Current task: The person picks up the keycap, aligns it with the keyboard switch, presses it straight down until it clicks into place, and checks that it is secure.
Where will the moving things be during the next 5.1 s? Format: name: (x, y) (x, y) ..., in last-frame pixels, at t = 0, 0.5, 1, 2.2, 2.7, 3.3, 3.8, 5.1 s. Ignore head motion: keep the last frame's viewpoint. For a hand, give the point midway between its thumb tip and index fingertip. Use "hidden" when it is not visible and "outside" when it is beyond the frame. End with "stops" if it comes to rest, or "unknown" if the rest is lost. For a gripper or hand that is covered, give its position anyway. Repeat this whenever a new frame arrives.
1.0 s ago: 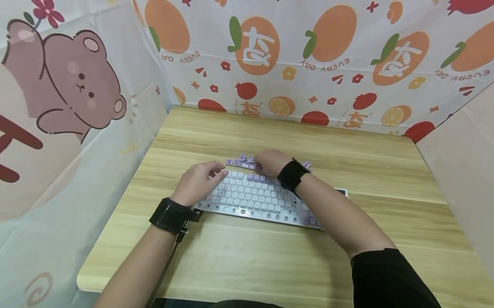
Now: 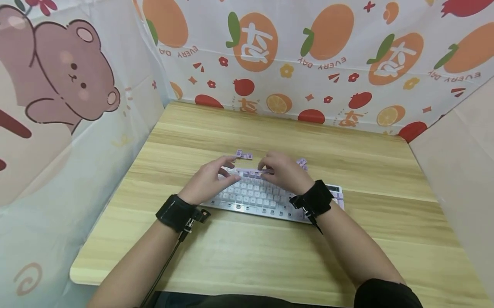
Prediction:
purple spacebar keycap: (249, 171) (253, 178) (255, 182) (243, 202) (239, 204) stops
left hand: (227, 168) (237, 181) (232, 183) (215, 201) (212, 202) stops
right hand: (247, 174) (251, 183) (249, 185) (241, 205) (236, 208) stops

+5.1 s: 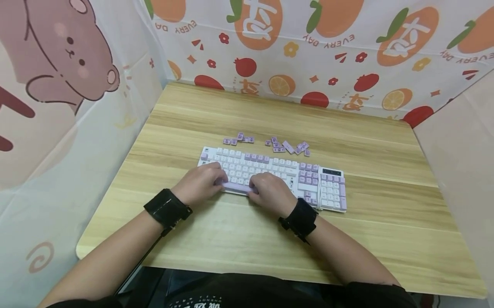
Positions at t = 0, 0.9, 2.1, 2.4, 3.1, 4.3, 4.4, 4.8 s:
left hand: (212, 187) (211, 189) (215, 189) (215, 189) (214, 189) (207, 178) (208, 178) (213, 179)
right hand: (236, 192) (234, 194) (238, 192) (239, 194) (239, 195) (274, 147) stops

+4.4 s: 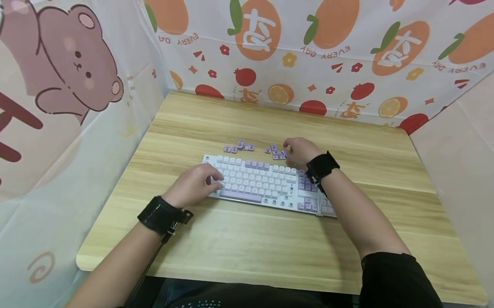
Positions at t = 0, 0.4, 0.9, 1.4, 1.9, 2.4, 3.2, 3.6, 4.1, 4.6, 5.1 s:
long purple shift keycap: (286, 153) (286, 152) (282, 151) (275, 168) (280, 178) (287, 178) (295, 188) (295, 189) (294, 193) stops
left hand: (209, 184) (215, 185) (225, 183) (250, 170) (263, 177) (268, 179) (272, 188) stops
right hand: (272, 152) (272, 154) (267, 154) (258, 168) (266, 178) (273, 181) (280, 192) stops

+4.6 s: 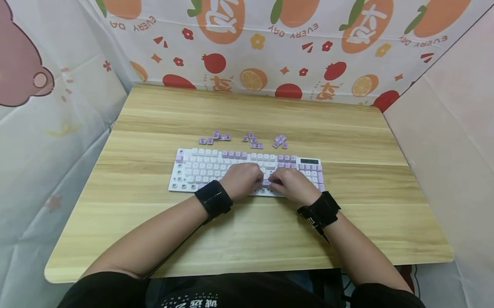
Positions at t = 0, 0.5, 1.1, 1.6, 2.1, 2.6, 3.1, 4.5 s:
right hand: (255, 185) (255, 185) (257, 183) (257, 185) (257, 186) (254, 187) (254, 186) (257, 170)

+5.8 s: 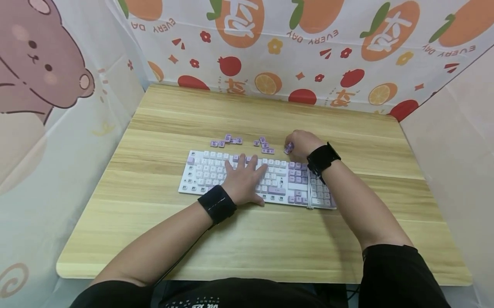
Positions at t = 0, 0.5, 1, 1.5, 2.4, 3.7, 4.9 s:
purple enter keycap: (290, 146) (289, 146) (287, 137) (287, 154) (284, 179) stops
right hand: (277, 151) (272, 147) (272, 140) (271, 155) (268, 181) (266, 182) (272, 175)

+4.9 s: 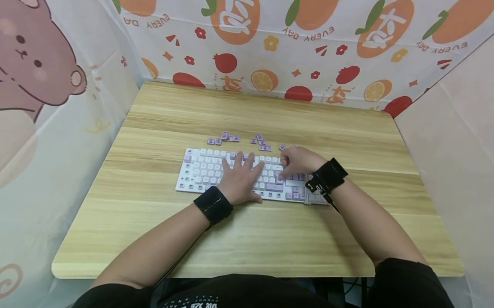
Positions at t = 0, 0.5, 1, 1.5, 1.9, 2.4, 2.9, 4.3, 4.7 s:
small purple keycap: (225, 134) (225, 134) (225, 134) (225, 134) (225, 134) (225, 134) (227, 135) (187, 162) (178, 170)
left hand: (251, 182) (251, 182) (250, 183) (248, 178) (236, 153) (213, 136) (211, 137) (175, 165) (163, 173)

